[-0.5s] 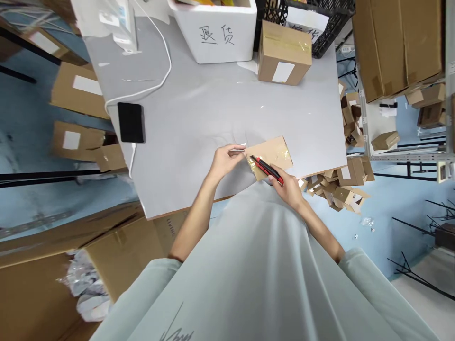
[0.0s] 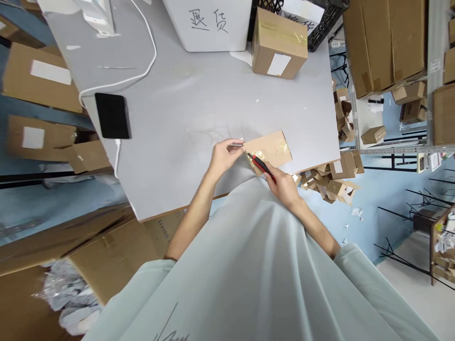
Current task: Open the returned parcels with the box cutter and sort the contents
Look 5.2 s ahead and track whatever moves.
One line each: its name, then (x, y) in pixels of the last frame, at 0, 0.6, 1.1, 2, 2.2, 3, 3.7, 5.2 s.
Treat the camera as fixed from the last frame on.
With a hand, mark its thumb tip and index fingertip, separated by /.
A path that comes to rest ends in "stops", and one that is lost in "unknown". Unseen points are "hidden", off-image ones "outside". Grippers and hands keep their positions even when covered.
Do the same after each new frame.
small taped cardboard box: (268, 152) (269, 154) (269, 153) (268, 146) (269, 143) (271, 143) (271, 145) (261, 150)
red and black box cutter: (262, 168) (262, 173) (263, 181) (295, 136) (296, 128) (263, 159) (264, 165) (293, 147)
left hand: (247, 148)/(245, 144) (247, 150)/(249, 144) (246, 149)/(248, 143) (251, 149)/(245, 142) (253, 148)/(246, 142) (253, 148)/(248, 139) (251, 150)/(249, 140) (274, 132)/(272, 127)
right hand: (266, 175)/(262, 160) (267, 185)/(265, 171) (270, 196)/(267, 182) (286, 144)/(293, 136) (293, 136)/(295, 127) (272, 169)/(266, 156) (279, 180)/(268, 166) (296, 153)/(291, 151)

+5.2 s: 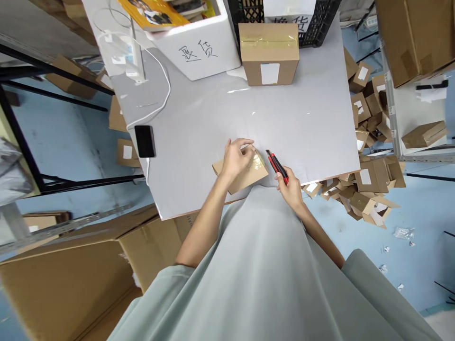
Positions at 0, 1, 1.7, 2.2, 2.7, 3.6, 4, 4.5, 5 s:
small taped cardboard box: (241, 170) (241, 173) (238, 173) (241, 173) (240, 171) (252, 167) stops
red and black box cutter: (277, 166) (268, 171) (260, 166) (271, 183) (291, 174) (264, 177) (244, 174) (239, 176) (234, 176)
left hand: (254, 150)/(255, 144) (253, 149)/(253, 146) (253, 151)/(254, 147) (252, 152)/(254, 148) (267, 178)/(259, 144) (245, 191)/(223, 159) (242, 192)/(224, 160) (241, 193)/(223, 159) (243, 190)/(228, 157)
right hand: (278, 173)/(278, 169) (270, 179)/(269, 168) (270, 191)/(264, 169) (276, 201)/(277, 184) (290, 181)/(288, 176) (265, 184)/(265, 178) (246, 178)/(243, 172) (242, 178)/(242, 172) (242, 176)/(241, 175)

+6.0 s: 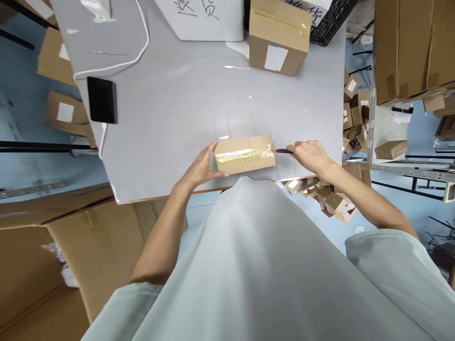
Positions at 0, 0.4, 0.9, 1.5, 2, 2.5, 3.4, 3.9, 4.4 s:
small taped cardboard box: (245, 154) (247, 154) (266, 145) (261, 145) stops
red and black box cutter: (284, 151) (299, 153) (304, 158) (269, 163) (257, 167) (256, 165) (247, 161) (257, 181) (289, 167)
left hand: (231, 175)/(216, 140) (257, 175)/(252, 135) (268, 169)/(265, 124) (236, 142)/(235, 135) (237, 142)/(237, 138) (240, 142)/(239, 137) (238, 142)/(237, 138) (236, 144)/(235, 139) (265, 142)/(265, 132)
right hand: (295, 151)/(291, 151) (302, 157)/(299, 152) (305, 162)/(301, 159) (266, 169)/(266, 165) (254, 174)/(256, 165) (253, 173)/(258, 161) (249, 173)/(250, 155) (262, 196)/(261, 181) (291, 175)/(293, 161)

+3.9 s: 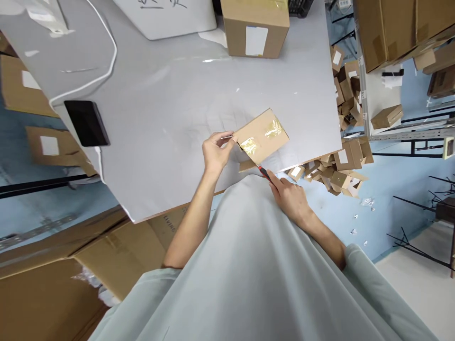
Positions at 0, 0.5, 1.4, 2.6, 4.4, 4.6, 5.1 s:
small taped cardboard box: (261, 137) (263, 137) (260, 134) (264, 137) (246, 145) (249, 145) (251, 148)
red and black box cutter: (264, 172) (297, 151) (283, 124) (306, 142) stops
left hand: (235, 139)/(234, 135) (264, 131)/(262, 121) (274, 128)/(272, 122) (281, 157)/(273, 120) (217, 145)/(224, 144) (218, 147)/(222, 146) (228, 171)/(229, 168)
right hand: (272, 185)/(268, 171) (296, 159)/(295, 145) (287, 147)/(280, 127) (306, 143)/(303, 147) (269, 144)/(269, 139) (276, 144)/(275, 142) (284, 157)/(282, 158)

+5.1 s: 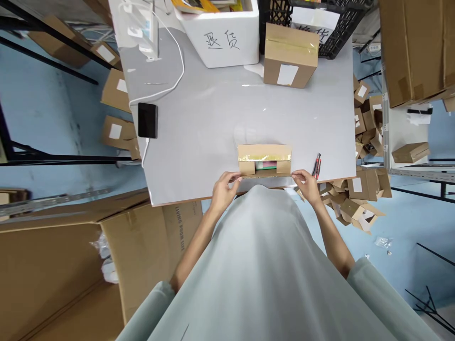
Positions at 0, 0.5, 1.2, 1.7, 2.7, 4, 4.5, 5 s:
small taped cardboard box: (264, 161) (264, 165) (264, 163) (264, 155) (262, 151) (268, 151) (259, 153) (266, 154)
green and pink product box: (266, 166) (266, 166) (266, 166) (266, 166) (266, 166) (258, 156) (232, 149) (197, 162)
left hand: (241, 178)/(242, 175) (244, 181)/(245, 175) (246, 179)/(255, 165) (251, 176)/(264, 169) (246, 172)/(247, 138) (250, 176)/(248, 141) (228, 166)/(218, 149) (209, 172)/(197, 174)
right hand: (293, 174)/(292, 175) (290, 177)/(286, 172) (283, 161)/(280, 148) (283, 128)/(282, 124) (271, 162)/(271, 165) (274, 152)/(268, 147) (262, 155)/(254, 134) (284, 158)/(289, 161)

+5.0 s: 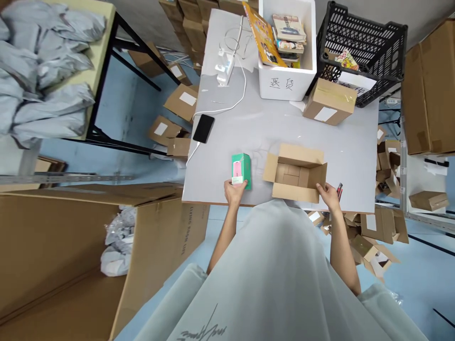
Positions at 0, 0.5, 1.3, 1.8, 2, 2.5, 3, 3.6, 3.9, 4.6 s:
small taped cardboard box: (297, 174) (326, 174) (376, 174) stops
green and pink product box: (241, 170) (254, 170) (267, 171) (250, 170) (257, 174) (291, 180) (308, 184) (308, 181) (304, 183) (304, 189)
left hand: (245, 181)/(234, 181) (266, 172)/(258, 160) (304, 178)/(305, 167) (255, 184)/(241, 177) (261, 187)/(252, 182) (280, 199)/(278, 174) (288, 200)/(289, 181) (296, 202)/(288, 176) (287, 199)/(282, 181) (294, 208)/(283, 184)

